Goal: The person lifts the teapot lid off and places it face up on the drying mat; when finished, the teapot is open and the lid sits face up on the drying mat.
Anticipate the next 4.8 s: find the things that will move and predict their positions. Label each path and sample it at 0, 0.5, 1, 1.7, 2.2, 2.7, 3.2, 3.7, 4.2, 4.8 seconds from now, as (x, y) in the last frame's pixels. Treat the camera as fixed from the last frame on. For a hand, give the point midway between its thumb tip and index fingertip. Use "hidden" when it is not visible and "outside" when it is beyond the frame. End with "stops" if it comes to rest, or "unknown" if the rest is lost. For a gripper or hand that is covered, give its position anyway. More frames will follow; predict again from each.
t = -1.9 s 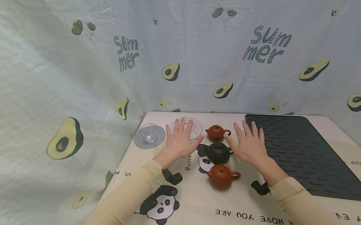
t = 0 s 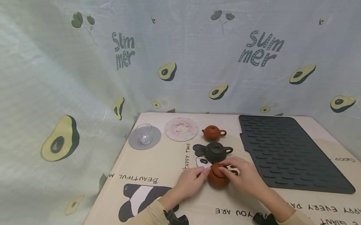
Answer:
red-brown clay teapot lid: (219, 170) (224, 162) (226, 160) (235, 152) (238, 153) (243, 150) (249, 151) (257, 152) (258, 150) (264, 145)
right hand: (217, 166) (224, 156) (224, 155) (235, 147) (240, 148) (244, 146) (242, 150) (246, 152) (250, 149) (260, 144)

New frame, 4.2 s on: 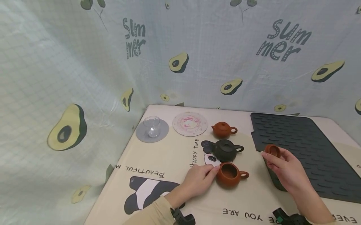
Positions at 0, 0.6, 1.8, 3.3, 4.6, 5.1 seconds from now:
red-brown clay teapot lid: (272, 151) (279, 147) (306, 147) (324, 143) (320, 147) (321, 147)
right hand: (264, 150) (275, 145) (306, 145) (321, 143) (322, 145) (324, 147)

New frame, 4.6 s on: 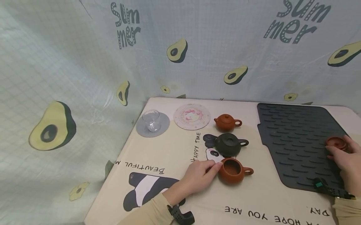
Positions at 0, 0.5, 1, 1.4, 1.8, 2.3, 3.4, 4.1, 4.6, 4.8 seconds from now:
left hand: (215, 170) (214, 170) (213, 169) (213, 169) (213, 168) (211, 164) (211, 140) (212, 140) stops
right hand: (339, 142) (342, 143) (344, 143) (328, 138) (313, 136) (290, 134) (243, 134) (230, 137) (226, 139) (227, 139)

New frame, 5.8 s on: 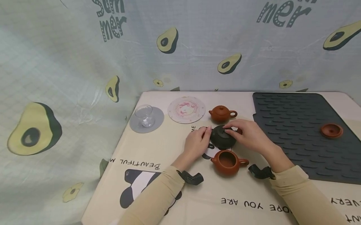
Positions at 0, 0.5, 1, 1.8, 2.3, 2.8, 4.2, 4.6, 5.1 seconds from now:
black clay teapot lid: (223, 132) (226, 131) (229, 127) (239, 115) (242, 111) (242, 110) (259, 108) (260, 107) (268, 105)
right hand: (223, 131) (227, 130) (229, 125) (237, 116) (242, 107) (243, 107) (249, 108) (250, 107) (258, 106)

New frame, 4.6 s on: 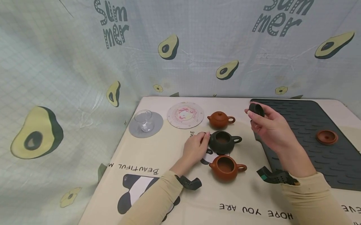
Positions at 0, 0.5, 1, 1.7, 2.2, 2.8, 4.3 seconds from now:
black clay teapot lid: (257, 111) (264, 109) (270, 106) (273, 104) (277, 102) (291, 101) (303, 115)
right hand: (247, 110) (255, 109) (261, 107) (269, 104) (277, 102) (290, 102) (296, 110)

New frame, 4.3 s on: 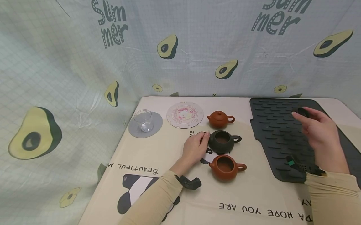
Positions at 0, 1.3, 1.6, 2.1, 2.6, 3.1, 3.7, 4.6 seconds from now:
black clay teapot lid: (303, 113) (300, 126) stops
left hand: (206, 137) (206, 137) (206, 137) (206, 136) (206, 137) (206, 136) (206, 137) (205, 125)
right hand: (295, 109) (298, 123) (298, 126) (299, 128) (299, 127) (300, 123) (285, 112) (226, 119)

